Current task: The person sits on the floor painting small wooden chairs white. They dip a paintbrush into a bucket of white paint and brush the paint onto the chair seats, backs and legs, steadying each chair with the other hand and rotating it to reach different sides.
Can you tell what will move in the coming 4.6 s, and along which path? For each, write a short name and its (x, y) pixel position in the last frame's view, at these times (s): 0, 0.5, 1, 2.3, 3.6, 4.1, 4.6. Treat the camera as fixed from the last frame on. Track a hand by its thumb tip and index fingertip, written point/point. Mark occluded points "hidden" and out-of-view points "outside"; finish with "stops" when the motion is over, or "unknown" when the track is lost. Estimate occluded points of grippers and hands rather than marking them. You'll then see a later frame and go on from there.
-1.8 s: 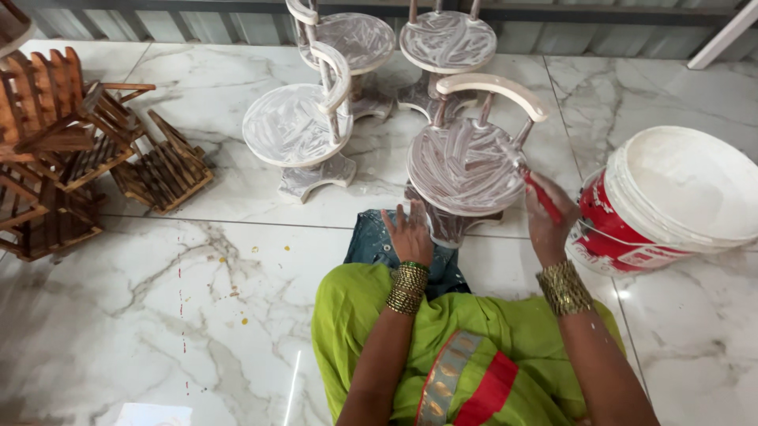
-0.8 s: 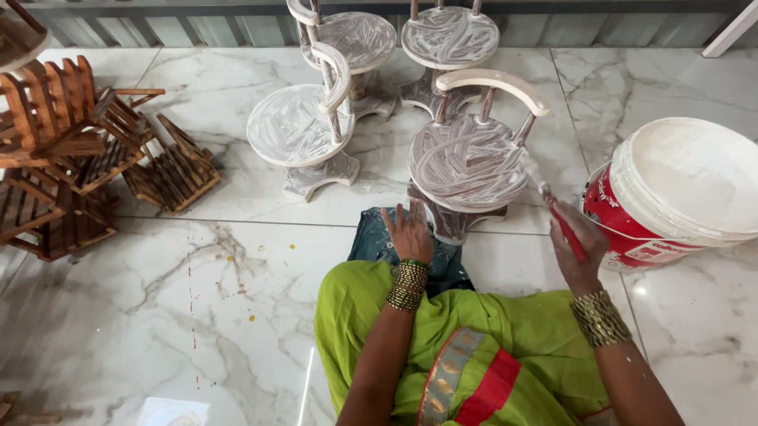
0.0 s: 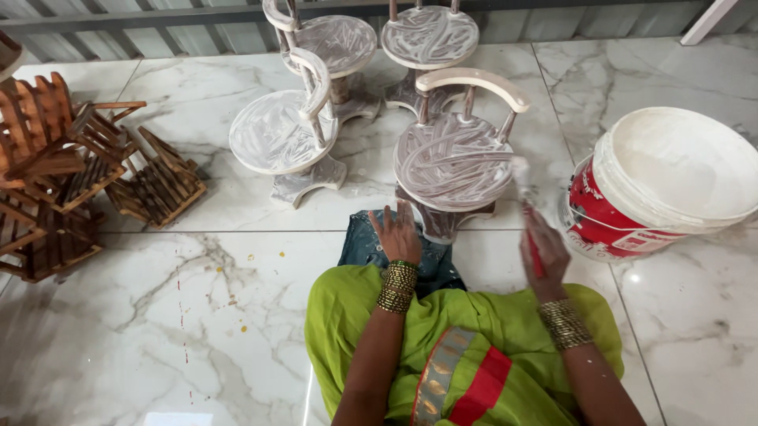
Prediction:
red-handled paintbrush: (528, 220) (518, 227) (469, 227) (493, 217) (572, 220) (532, 253) (537, 207)
left hand: (409, 223)/(404, 201) (402, 225)/(398, 202) (400, 227)/(398, 203) (400, 225)/(398, 200) (406, 224)/(388, 204) stops
right hand: (525, 232)/(531, 214) (514, 241)/(518, 221) (474, 247)/(475, 227) (494, 230)/(498, 210) (581, 231)/(584, 222) (541, 262)/(542, 251) (539, 220)/(548, 205)

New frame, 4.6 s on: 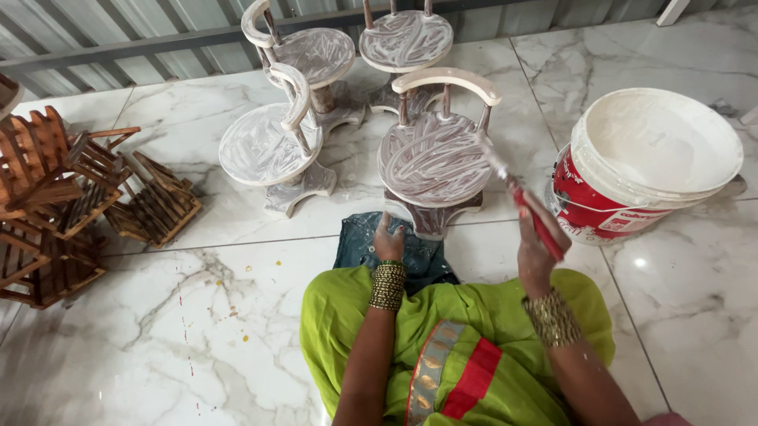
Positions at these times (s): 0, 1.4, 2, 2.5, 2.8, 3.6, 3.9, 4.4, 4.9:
red-handled paintbrush: (521, 196) (646, 169) (649, 171) (654, 162) (631, 170) (690, 172) (690, 172) (694, 175) (660, 170)
left hand: (403, 223)/(384, 206) (405, 226)/(386, 209) (406, 227)/(388, 209) (415, 223)/(410, 206) (419, 225)/(413, 210) (423, 219)/(416, 203) (419, 218)/(413, 202) stops
right hand: (524, 209)/(531, 193) (642, 159)/(644, 160) (643, 164)/(643, 168) (653, 147)/(651, 148) (619, 163)/(621, 164) (679, 194)/(674, 184) (695, 205)/(688, 187) (695, 209)/(685, 180) (731, 189)/(703, 182)

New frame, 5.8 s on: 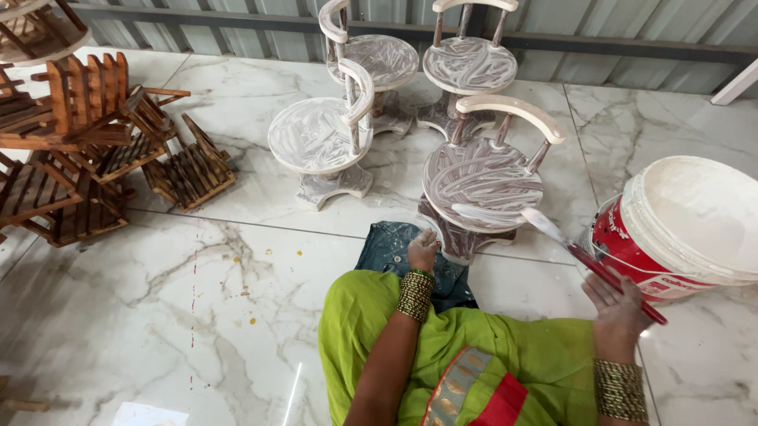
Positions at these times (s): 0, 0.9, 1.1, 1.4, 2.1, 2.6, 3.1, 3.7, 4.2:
red-handled paintbrush: (586, 260) (601, 246) (573, 258) (524, 273) (487, 248) (533, 268) (539, 258) (562, 257) (527, 243)
left hand: (440, 234)/(433, 217) (434, 235)/(427, 217) (434, 235)/(426, 218) (429, 235)/(418, 216) (424, 237)/(409, 220) stops
right hand: (626, 269)/(611, 266) (636, 257)/(624, 252) (611, 271)/(597, 264) (563, 280)/(544, 272) (507, 229)/(492, 231) (559, 255)/(555, 257) (562, 246)/(555, 247) (582, 252)/(580, 250) (529, 235)/(531, 232)

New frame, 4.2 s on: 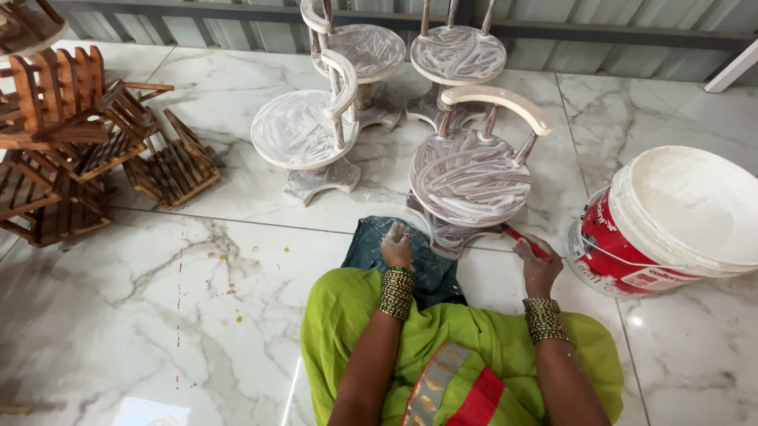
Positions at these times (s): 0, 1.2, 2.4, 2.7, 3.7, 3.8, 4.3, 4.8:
red-handled paintbrush: (516, 235) (441, 228) (461, 246) (453, 232) (481, 264) (472, 263) (482, 266) (502, 254)
right hand: (519, 228)/(520, 225) (434, 225)/(435, 213) (463, 249)/(466, 233) (447, 225)/(452, 210) (494, 270)/(491, 259) (484, 269)/(481, 257) (496, 273)/(494, 263) (511, 261)/(511, 247)

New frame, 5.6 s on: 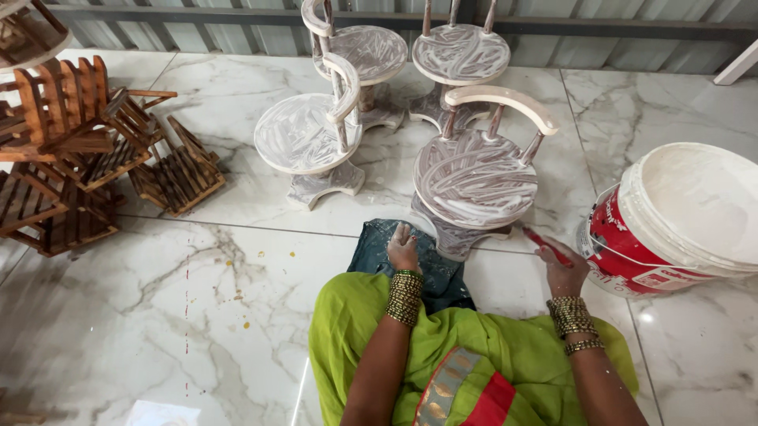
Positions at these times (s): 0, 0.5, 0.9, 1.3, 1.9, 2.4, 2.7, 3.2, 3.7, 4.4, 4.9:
red-handled paintbrush: (535, 239) (479, 256) (485, 262) (487, 261) (490, 252) (467, 250) (492, 251) (471, 260) (504, 258) (493, 261) (500, 249)
left hand: (414, 232)/(400, 215) (413, 232)/(399, 214) (419, 229)/(404, 212) (419, 229)/(404, 213) (420, 230)/(406, 213) (423, 230)/(408, 214) (425, 230)/(411, 213) (423, 230)/(409, 212) (431, 222)/(424, 211) (444, 234)/(442, 223) (438, 231)/(434, 219)
right hand: (534, 237)/(538, 227) (480, 266)/(478, 254) (480, 279)/(473, 263) (477, 279)/(473, 265) (481, 265)/(478, 254) (461, 263)/(456, 249) (482, 264)/(479, 252) (463, 276)/(457, 260) (496, 269)/(494, 259) (503, 266)/(490, 253) (499, 264)/(503, 246)

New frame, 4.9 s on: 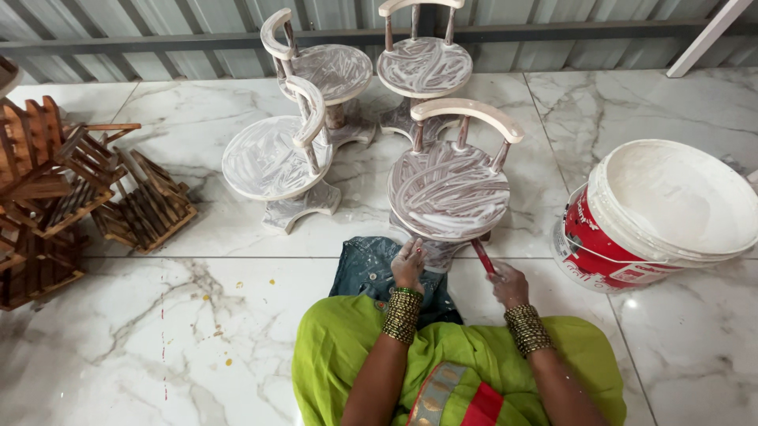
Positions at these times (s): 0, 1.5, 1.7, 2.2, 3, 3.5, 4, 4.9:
red-handled paintbrush: (482, 254) (487, 259) (489, 258) (512, 229) (444, 231) (447, 128) (456, 111) (431, 101)
small round whitewashed wooden chair: (449, 189) (432, 193) (431, 193) (432, 172) (395, 183) (412, 181) stops
left hand: (420, 243)/(415, 230) (491, 154)/(481, 147) (488, 152)/(479, 147) (409, 132)/(403, 125) (358, 166)/(357, 160) (388, 168)/(387, 162) stops
right hand: (482, 270)/(485, 251) (487, 273)/(490, 258) (489, 273)/(493, 258) (509, 262)/(523, 243) (457, 266)/(459, 241) (498, 147)/(478, 133) (491, 107)/(468, 107) (465, 101)/(457, 98)

